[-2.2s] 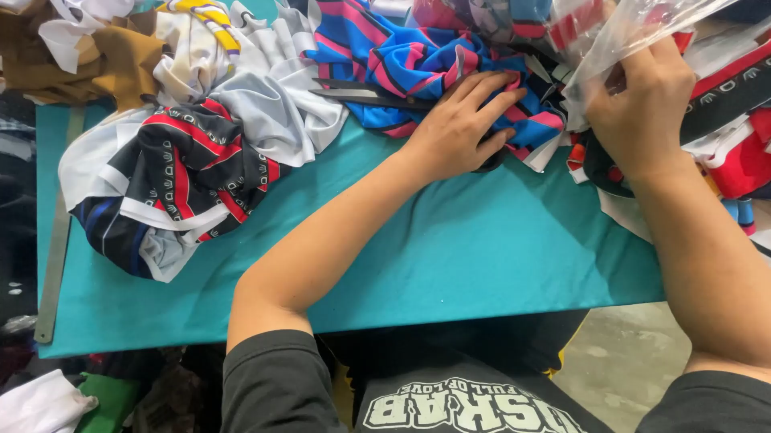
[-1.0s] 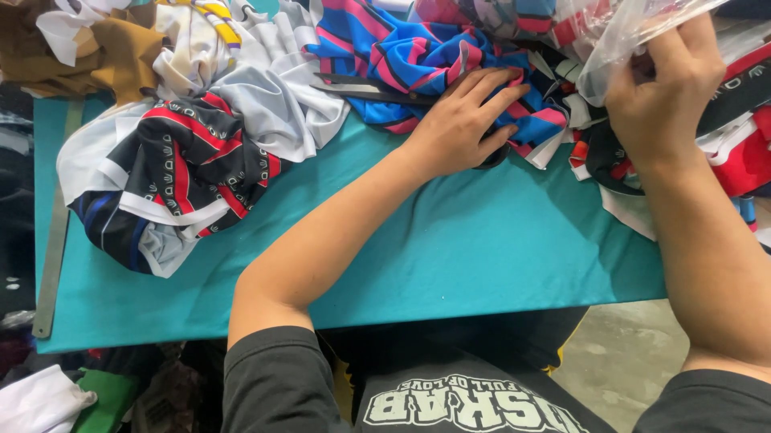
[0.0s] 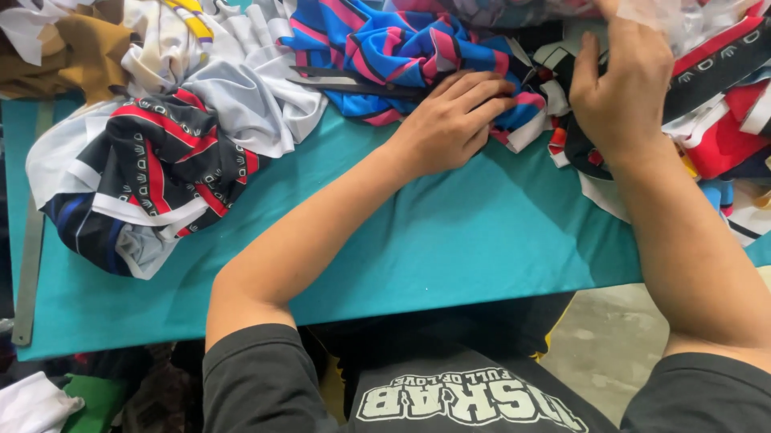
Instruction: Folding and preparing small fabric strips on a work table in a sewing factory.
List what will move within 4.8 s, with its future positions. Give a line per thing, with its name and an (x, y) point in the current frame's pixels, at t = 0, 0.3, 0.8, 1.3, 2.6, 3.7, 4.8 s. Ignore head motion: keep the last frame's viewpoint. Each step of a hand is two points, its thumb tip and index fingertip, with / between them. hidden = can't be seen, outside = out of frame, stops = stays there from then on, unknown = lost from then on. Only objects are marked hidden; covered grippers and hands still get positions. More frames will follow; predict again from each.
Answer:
black fabric strip with white edges: (554, 60) (554, 60) (575, 55) (557, 55) (559, 36) (430, 181) (399, 200)
clear plastic bag of fabric pieces: (560, 10) (571, 9) (532, 16) stops
left hand: (489, 119)/(514, 102) (537, 92)/(519, 93) (538, 68)/(533, 68) (521, 65)/(524, 59) (551, 49)/(533, 58) (398, 184)/(393, 174) (379, 179)/(381, 172)
right hand: (591, 33)/(595, 14) (640, 1)/(630, 4) (619, 26)/(600, 33) (600, 39)/(583, 43) (574, 44)/(583, 27) (472, 104)/(471, 107) (383, 187)/(366, 140)

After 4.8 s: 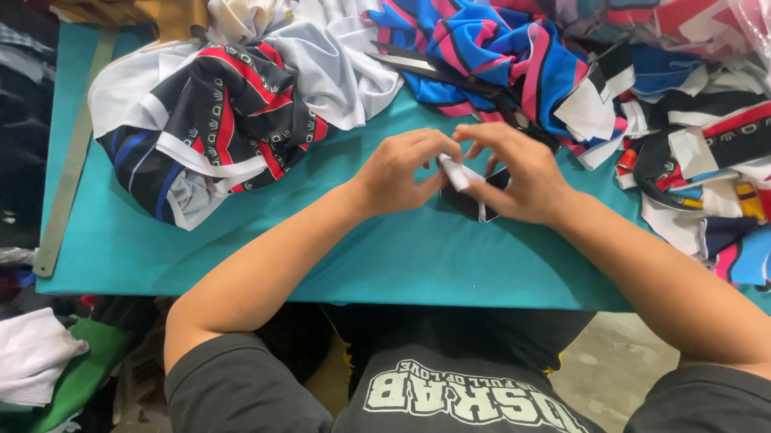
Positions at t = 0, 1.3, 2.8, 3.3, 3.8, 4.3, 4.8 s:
black fabric strip with white edges: (472, 192) (483, 176) (474, 182) (476, 180) (494, 183) (472, 184) (475, 183)
left hand: (452, 168)/(461, 161) (435, 171)/(461, 169) (449, 153)/(468, 154) (446, 160)/(473, 124) (452, 142)/(449, 133) (455, 157)/(462, 154) (452, 157)/(465, 154)
right hand: (460, 177)/(458, 126) (508, 119)/(505, 93) (473, 145)/(484, 115) (472, 149)/(481, 151) (510, 123)/(502, 88) (488, 156)/(467, 114) (482, 150)/(472, 135)

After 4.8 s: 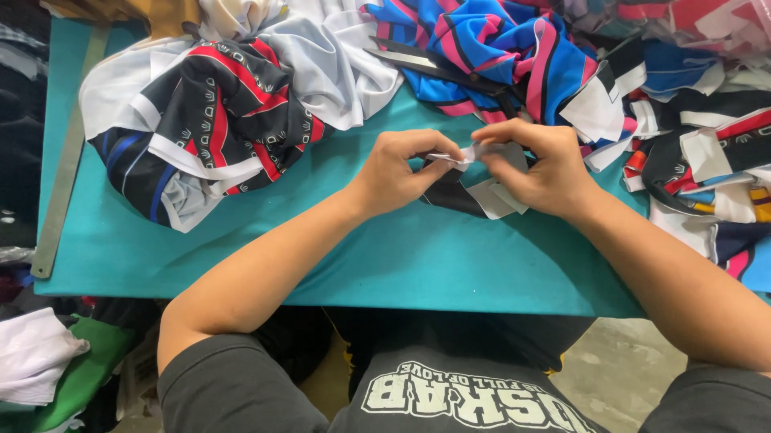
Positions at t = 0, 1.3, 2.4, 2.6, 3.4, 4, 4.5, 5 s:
black fabric strip with white edges: (476, 186) (466, 181) (432, 127) (425, 117) (469, 111) (473, 105) (490, 82) (509, 97)
left hand: (452, 159)/(465, 156) (457, 152)/(456, 147) (367, 65)/(355, 68) (346, 50)/(336, 55) (353, 57)/(353, 45) (358, 61)/(357, 52) (365, 65)/(357, 49) (386, 114)/(383, 109)
right hand: (483, 152)/(473, 136) (469, 156)/(456, 148) (486, 158)/(490, 142) (505, 149)/(505, 130) (585, 144)/(564, 166) (568, 135)/(554, 130) (590, 77)/(591, 44) (614, 54)/(618, 63)

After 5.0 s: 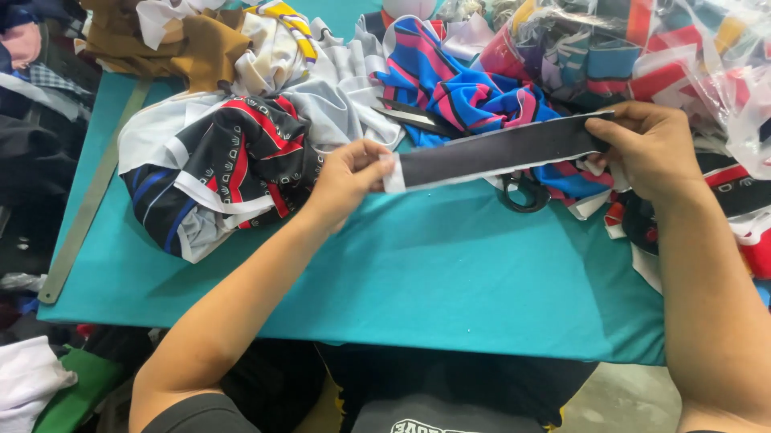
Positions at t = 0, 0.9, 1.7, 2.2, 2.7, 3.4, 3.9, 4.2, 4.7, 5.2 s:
black fabric strip with white edges: (500, 153) (502, 174) (505, 166) (508, 163) (504, 174) (443, 214) (443, 211) (457, 203) (458, 205) (444, 210)
left hand: (392, 164)/(389, 159) (415, 212)/(423, 195) (413, 217)/(420, 205) (412, 217)/(409, 222) (417, 224)/(411, 231) (417, 211)/(414, 209) (419, 205)/(414, 195) (406, 227)/(421, 220) (418, 236)/(416, 233) (418, 226)/(429, 185)
right hand: (589, 121)/(593, 129) (581, 123)/(584, 120) (594, 111)/(594, 112) (602, 103)/(607, 103) (596, 113)/(595, 116) (463, 187)/(462, 178) (432, 210)/(430, 211) (507, 156)/(511, 155) (496, 167)/(502, 169) (477, 177)/(481, 178)

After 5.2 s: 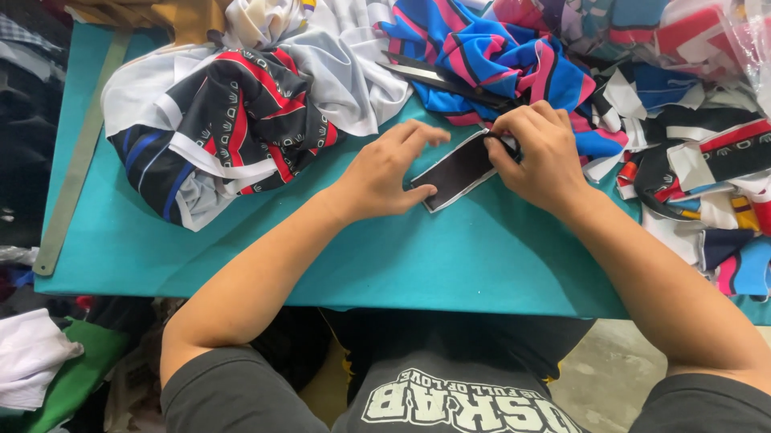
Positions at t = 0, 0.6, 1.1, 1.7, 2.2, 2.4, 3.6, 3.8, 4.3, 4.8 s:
black fabric strip with white edges: (458, 171) (452, 153) (454, 153) (455, 154) (460, 150) (453, 152) (462, 158) (461, 158) (465, 158) (453, 177)
left hand: (431, 188)/(445, 143) (407, 155)/(423, 147) (426, 156)/(430, 152) (424, 155)/(426, 151) (426, 157)/(433, 152) (425, 151)/(433, 134) (439, 171)/(449, 162) (437, 171)/(446, 164) (447, 169)/(452, 170) (437, 168)/(455, 169)
right hand: (492, 135)/(497, 137) (497, 149)/(489, 138) (483, 147)/(473, 143) (488, 150)/(482, 147) (488, 151)/(479, 144) (489, 152)/(481, 148) (453, 175)/(461, 183) (452, 177)/(462, 183) (457, 186)/(443, 184) (462, 177)/(460, 174)

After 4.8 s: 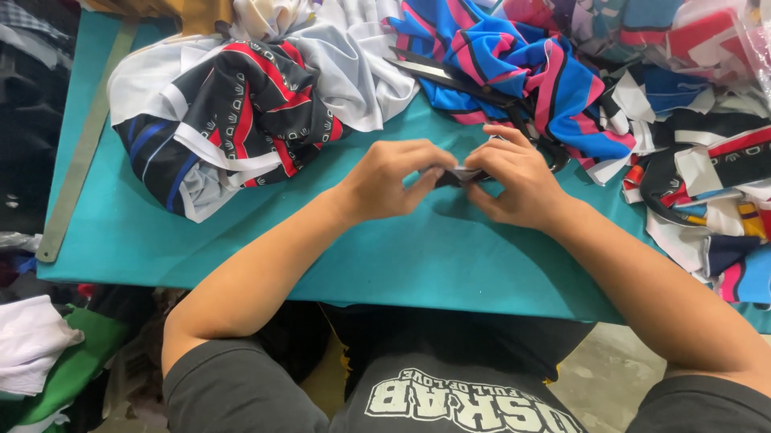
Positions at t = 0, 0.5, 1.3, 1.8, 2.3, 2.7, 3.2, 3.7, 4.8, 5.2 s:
black fabric strip with white edges: (458, 176) (455, 169) (453, 146) (457, 142) (466, 141) (461, 139) (461, 144) (476, 164) (472, 182) (473, 182)
left hand: (441, 165)/(460, 166) (444, 165)/(457, 164) (428, 129)/(447, 128) (433, 139)/(445, 128) (429, 139)/(441, 133) (420, 133)/(420, 108) (422, 141)/(424, 119) (450, 162)/(467, 165) (467, 151)/(466, 145) (464, 152)/(463, 147)
right hand: (467, 176)/(465, 173) (471, 164)/(466, 164) (483, 149)/(480, 143) (486, 150)/(483, 142) (512, 134)/(501, 134) (509, 140)/(502, 144) (506, 145)/(498, 144) (477, 181)/(476, 130) (478, 165)/(472, 174) (485, 160)/(472, 154)

